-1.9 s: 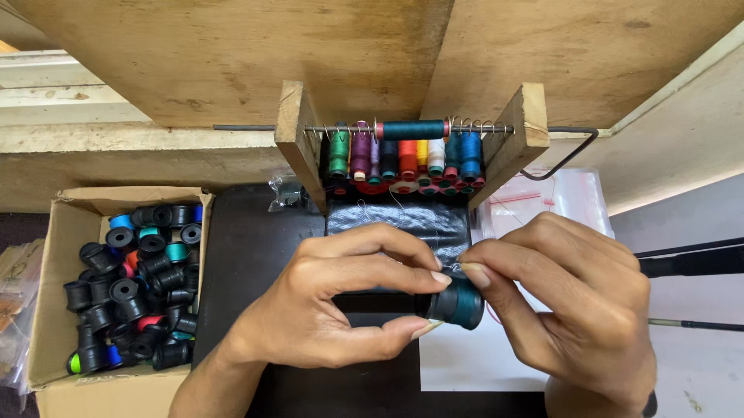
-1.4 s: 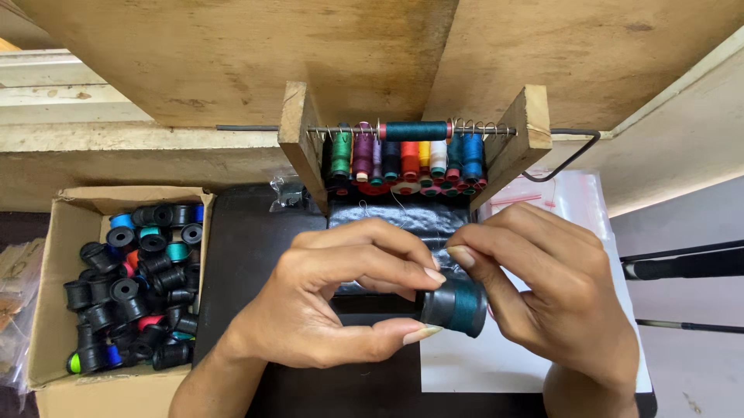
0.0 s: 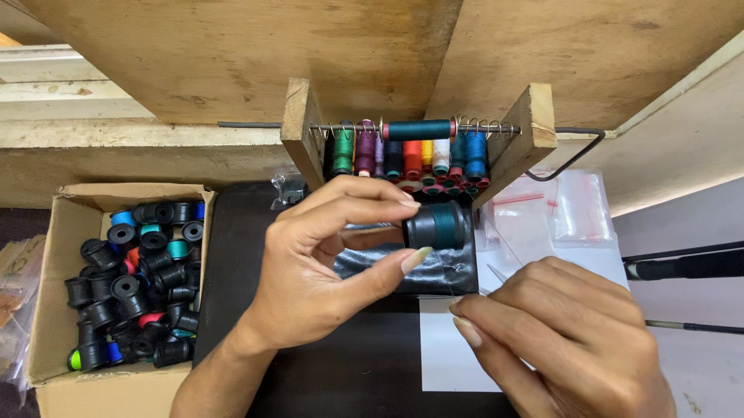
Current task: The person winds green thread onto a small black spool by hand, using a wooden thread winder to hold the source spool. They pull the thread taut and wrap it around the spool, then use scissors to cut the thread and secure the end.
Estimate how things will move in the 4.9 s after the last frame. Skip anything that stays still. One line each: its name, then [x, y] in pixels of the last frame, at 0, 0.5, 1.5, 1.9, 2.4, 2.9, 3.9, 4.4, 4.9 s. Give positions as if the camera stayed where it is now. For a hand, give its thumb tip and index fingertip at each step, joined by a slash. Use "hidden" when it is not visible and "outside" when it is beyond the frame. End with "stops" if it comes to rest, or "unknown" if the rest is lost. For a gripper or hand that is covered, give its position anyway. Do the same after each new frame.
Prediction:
small black spool with green thread: [436, 226] [458, 274] [466, 299] [469, 306] [457, 293] [437, 231] [448, 256] [458, 292] [458, 299]
left hand: [418, 258]/[414, 215] [434, 296]/[442, 259] [439, 322]/[454, 290] [439, 328]/[453, 296] [423, 322]/[429, 274] [414, 267]/[406, 218] [433, 286]/[432, 247] [436, 319]/[446, 277] [439, 323]/[448, 288]
right hand: [457, 312]/[461, 313] [490, 287]/[489, 293] [484, 260]/[483, 268] [488, 247]/[487, 258] [463, 243]/[459, 251] [442, 285]/[442, 279] [465, 322]/[471, 323] [481, 289]/[486, 294] [477, 269]/[483, 282]

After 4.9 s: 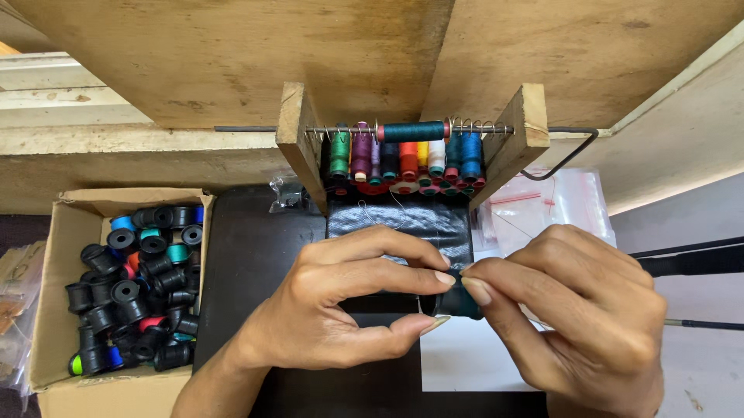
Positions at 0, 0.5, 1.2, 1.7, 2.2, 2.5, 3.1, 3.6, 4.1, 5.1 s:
small black spool with green thread: [453, 296] [460, 310] [425, 277] [419, 224] [447, 267] [447, 272] [449, 282] [453, 290] [454, 292] [441, 273]
left hand: [435, 320]/[444, 285] [434, 337]/[447, 303] [399, 311]/[395, 256] [406, 258]/[395, 216] [434, 297]/[435, 264] [435, 302]/[432, 267] [438, 313]/[437, 274] [436, 318]/[443, 280] [436, 320]/[443, 285] [412, 310]/[414, 257]
right hand: [472, 266]/[478, 279] [474, 269]/[478, 275] [456, 254]/[438, 253] [437, 305]/[435, 285] [464, 296]/[472, 297] [473, 284]/[479, 293] [471, 281]/[477, 290] [469, 272]/[474, 271] [468, 269]/[473, 268] [460, 245]/[442, 247]

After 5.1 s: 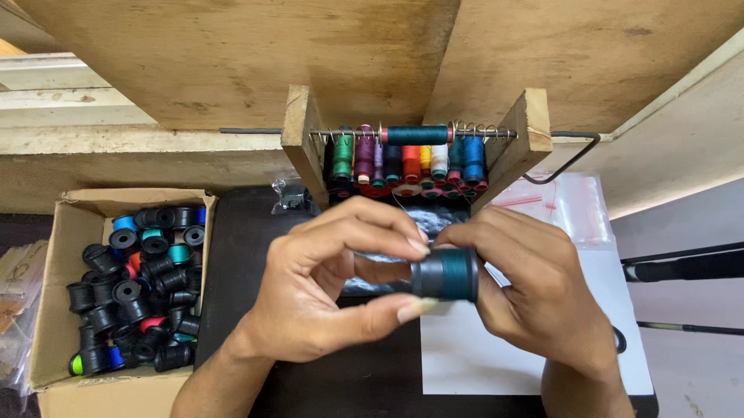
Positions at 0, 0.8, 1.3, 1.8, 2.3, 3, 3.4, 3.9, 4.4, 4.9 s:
small black spool with green thread: [444, 275] [437, 234] [459, 275] [456, 276] [456, 283] [459, 292] [465, 299] [467, 305] [437, 250] [430, 224]
left hand: [415, 311]/[417, 258] [418, 267]/[416, 219] [437, 302]/[447, 260] [435, 300]/[444, 259] [440, 308]/[449, 266] [441, 315]/[451, 273] [439, 321]/[455, 284] [433, 327]/[450, 292] [411, 280]/[408, 231] [410, 255]/[400, 212]
right hand: [462, 247]/[444, 249] [452, 314]/[456, 312] [478, 290]/[485, 298] [483, 279]/[490, 291] [476, 273]/[486, 281] [475, 266]/[484, 271] [482, 254]/[485, 264] [475, 242]/[477, 250] [459, 255]/[470, 267] [444, 309]/[444, 295]

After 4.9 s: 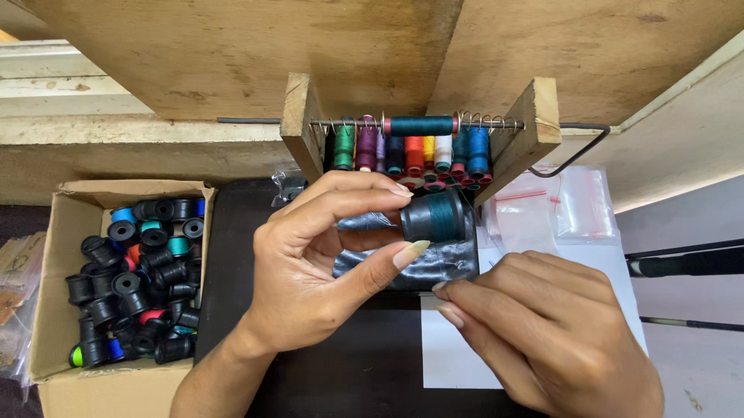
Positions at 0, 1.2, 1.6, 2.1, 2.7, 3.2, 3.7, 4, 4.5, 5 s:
small black spool with green thread: [434, 219] [460, 260] [468, 287] [463, 274] [475, 310] [449, 251] [442, 227] [449, 234] [448, 233] [467, 270]
left hand: [413, 251]/[403, 207] [437, 287]/[446, 245] [443, 311]/[455, 275] [441, 302]/[452, 264] [440, 333]/[456, 298] [422, 288]/[414, 230] [419, 261]/[414, 211] [429, 270]/[425, 223] [431, 267]/[420, 220] [440, 297]/[451, 258]
right hand: [447, 306]/[447, 292] [484, 291]/[488, 304] [490, 260]/[489, 268] [498, 258]/[499, 269] [482, 240]/[478, 250] [478, 244]/[496, 275] [448, 305]/[447, 292] [462, 306]/[458, 303] [450, 319]/[452, 314] [490, 287]/[492, 293]

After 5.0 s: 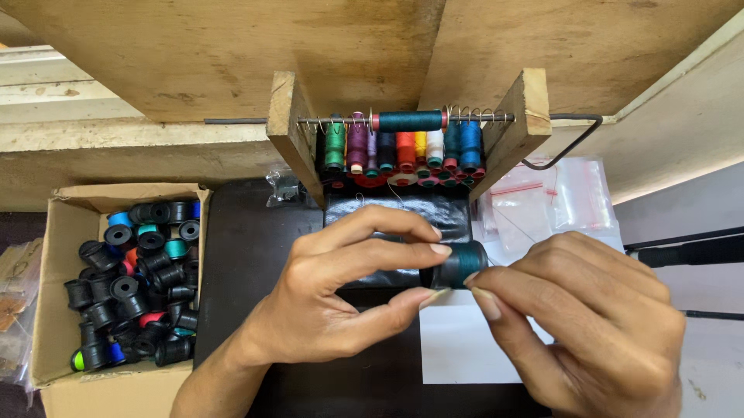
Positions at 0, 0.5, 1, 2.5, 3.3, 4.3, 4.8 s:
small black spool with green thread: [456, 266] [460, 287] [466, 303] [408, 225] [401, 202] [447, 280] [442, 257]
left hand: [429, 294]/[440, 254] [434, 307]/[448, 274] [432, 324]/[451, 296] [387, 267]/[373, 217] [388, 237]/[372, 189] [429, 306]/[438, 264] [423, 285]/[426, 242]
right hand: [479, 283]/[482, 288] [480, 261]/[480, 261] [482, 257]/[484, 260] [414, 287]/[410, 264] [443, 350]/[432, 331] [499, 311]/[489, 309] [539, 326]/[521, 322]

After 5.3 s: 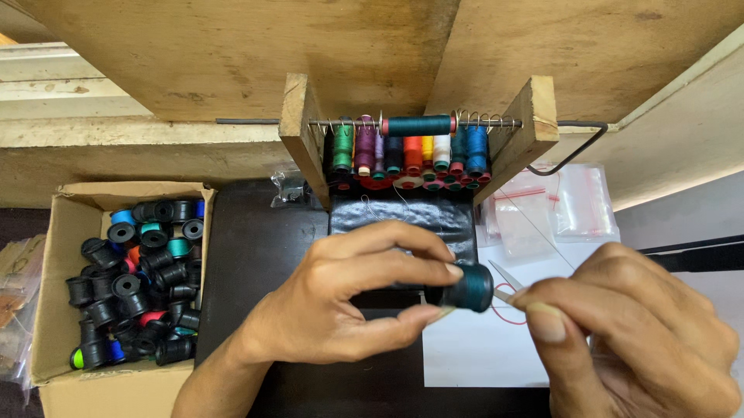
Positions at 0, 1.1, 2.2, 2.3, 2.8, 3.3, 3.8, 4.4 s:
small black spool with green thread: [462, 287] [444, 252] [456, 300] [457, 302] [456, 295] [462, 310] [465, 320] [425, 257]
left hand: [437, 312]/[452, 276] [416, 286]/[412, 240] [430, 321]/[449, 287] [428, 324]/[449, 288] [432, 320]/[449, 286] [432, 335]/[451, 303] [429, 345]/[448, 313] [397, 285]/[397, 233]
right hand: [536, 302]/[523, 288] [445, 279]/[452, 286] [487, 280]/[486, 287] [489, 273]/[486, 277] [493, 283]/[487, 298] [485, 269]/[486, 275] [481, 256]/[479, 264] [434, 275]/[458, 286]

